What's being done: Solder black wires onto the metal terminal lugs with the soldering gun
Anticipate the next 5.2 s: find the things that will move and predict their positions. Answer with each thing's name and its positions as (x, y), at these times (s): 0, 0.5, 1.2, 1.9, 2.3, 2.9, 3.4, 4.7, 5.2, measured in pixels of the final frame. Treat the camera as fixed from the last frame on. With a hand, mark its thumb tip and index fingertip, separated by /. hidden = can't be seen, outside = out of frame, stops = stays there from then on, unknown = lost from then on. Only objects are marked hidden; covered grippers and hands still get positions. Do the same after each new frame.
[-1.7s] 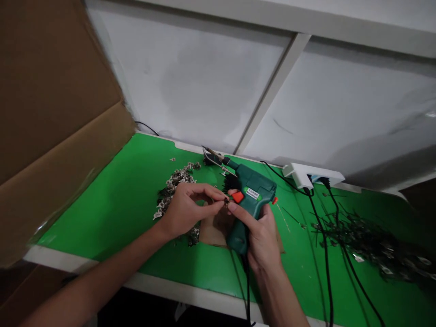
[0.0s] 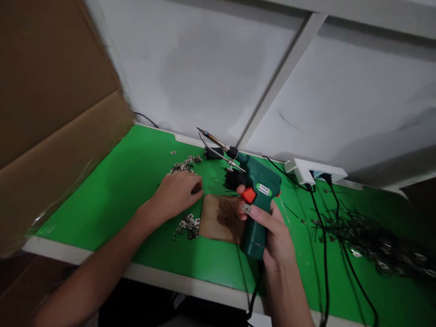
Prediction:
green soldering gun: (262, 188) (264, 189) (259, 189) (258, 188) (257, 188) (336, 204) (337, 201) (338, 202) (331, 199)
metal terminal lug: (247, 209) (232, 199) (228, 198) (228, 199) (227, 198) (239, 207) (246, 212) hidden hidden
left hand: (198, 190)/(195, 193) (221, 192)/(218, 191) (226, 201)/(228, 201) (225, 200)/(230, 200) (226, 200)/(228, 200) (245, 216)/(246, 220) (246, 215)/(248, 211) (244, 217)/(248, 216) (248, 220)/(248, 220)
right hand: (246, 203)/(245, 190) (236, 198)/(248, 186) (233, 197)/(246, 188) (233, 198)/(245, 186) (234, 197)/(245, 185) (321, 193)/(318, 195) (323, 191)/(315, 193) (321, 195)/(318, 194) (316, 193)/(316, 193)

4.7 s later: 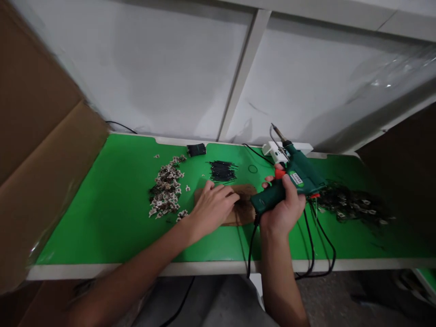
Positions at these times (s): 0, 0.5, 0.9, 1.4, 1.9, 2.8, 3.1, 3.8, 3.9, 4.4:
green soldering gun: (298, 177) (293, 175) (294, 176) (299, 177) (303, 176) (302, 176) (299, 176) (292, 175) (288, 174) (277, 173)
left hand: (232, 203)/(236, 202) (236, 205)/(236, 204) (238, 206)/(239, 204) (238, 207)/(239, 205) (237, 205)/(237, 206) (226, 187)/(228, 183) (215, 177)/(214, 180) (211, 173)/(212, 176) (215, 174)/(215, 178) (230, 179)/(230, 183)
right hand: (285, 174)/(285, 173) (282, 174)/(284, 172) (283, 174)/(283, 172) (290, 175)/(286, 171) (295, 176)/(291, 171) (293, 174)/(289, 168) (291, 174)/(286, 170) (282, 173)/(280, 170) (275, 172)/(276, 170) (255, 177)/(264, 168)

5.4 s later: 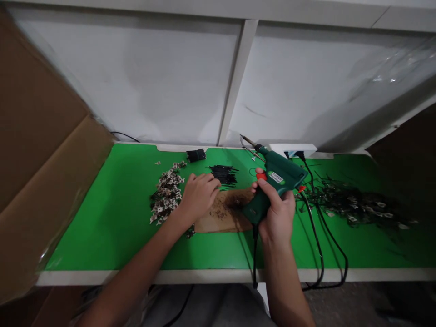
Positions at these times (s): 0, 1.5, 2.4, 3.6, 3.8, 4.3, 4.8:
green soldering gun: (277, 177) (271, 175) (301, 182) (286, 260) (287, 261) (287, 259) (288, 257)
short black wire: (223, 187) (237, 189) (227, 197) (227, 199) stops
left hand: (218, 187)/(218, 189) (227, 188)/(226, 194) (223, 196)/(224, 199) (218, 199)/(221, 202) (218, 199)/(220, 203) (221, 201)/(223, 204) (222, 202)/(223, 206)
right hand: (259, 178)/(268, 174) (251, 180)/(262, 172) (286, 183)/(284, 180) (267, 257)/(267, 255) (268, 257)/(265, 256) (270, 257)/(262, 257) (268, 256)/(272, 270)

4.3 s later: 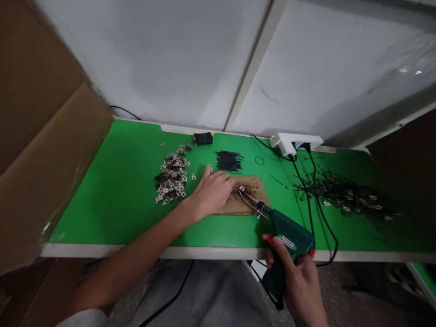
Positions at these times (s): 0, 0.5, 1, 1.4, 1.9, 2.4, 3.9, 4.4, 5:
green soldering gun: (289, 240) (291, 238) (293, 237) (291, 235) (291, 235) (290, 234) (312, 221) (324, 228) (359, 260)
left hand: (228, 185)/(228, 189) (229, 186)/(229, 190) (229, 186)/(228, 190) (230, 188)/(229, 191) (230, 188)/(230, 191) (231, 188)/(229, 194) (231, 189)/(229, 194) (232, 188)/(231, 192) (323, 187)/(318, 187)
right hand: (274, 237)/(264, 237) (273, 236)/(273, 249) (274, 235)/(275, 247) (273, 234)/(272, 241) (274, 234)/(269, 236) (274, 234)/(269, 236) (298, 214)/(298, 215) (312, 221)/(309, 222) (341, 250)/(347, 254)

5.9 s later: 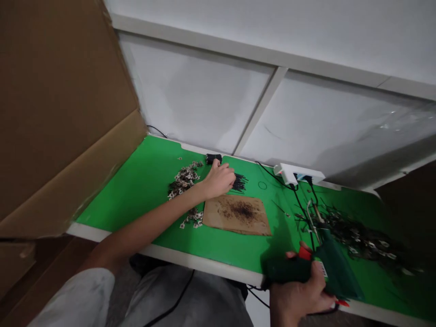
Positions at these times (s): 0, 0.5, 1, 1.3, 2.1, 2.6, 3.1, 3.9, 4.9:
green soldering gun: (329, 266) (324, 260) (324, 259) (324, 262) (326, 267) (323, 265) (323, 263) (325, 265) (288, 284)
metal terminal lug: (201, 189) (201, 189) (202, 189) (202, 188) (237, 196) (250, 215) (246, 214) stops
left hand: (230, 182)/(228, 187) (237, 206)/(232, 205) (201, 189)/(202, 190) (205, 191)/(203, 193) (237, 201)/(235, 201) (253, 226)/(248, 209) (243, 237)/(244, 207) (249, 213)/(248, 213) (229, 206)/(227, 209)
right hand: (312, 257)/(322, 264) (306, 253)/(323, 261) (304, 255)/(326, 264) (304, 255)/(320, 259) (308, 261)/(321, 265) (307, 260)/(323, 259) (307, 259)/(321, 258) (310, 264)/(321, 261) (271, 274)/(274, 277)

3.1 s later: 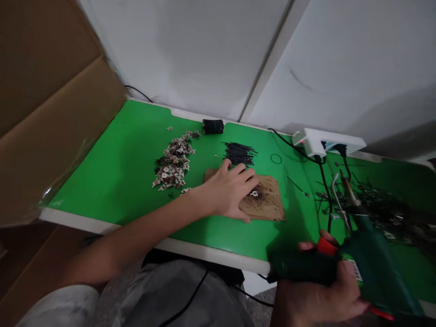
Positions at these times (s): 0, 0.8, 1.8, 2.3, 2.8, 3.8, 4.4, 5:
green soldering gun: (366, 265) (368, 267) (304, 280) (306, 276) (309, 272) (309, 271) stops
left hand: (248, 221)/(251, 186) (257, 194)/(255, 194) (231, 185)/(229, 189) (231, 183)/(229, 187) (232, 181)/(230, 185) (236, 191)/(237, 195) stops
right hand: (340, 258)/(362, 257) (344, 263)/(360, 259) (284, 270)/(285, 267) unknown

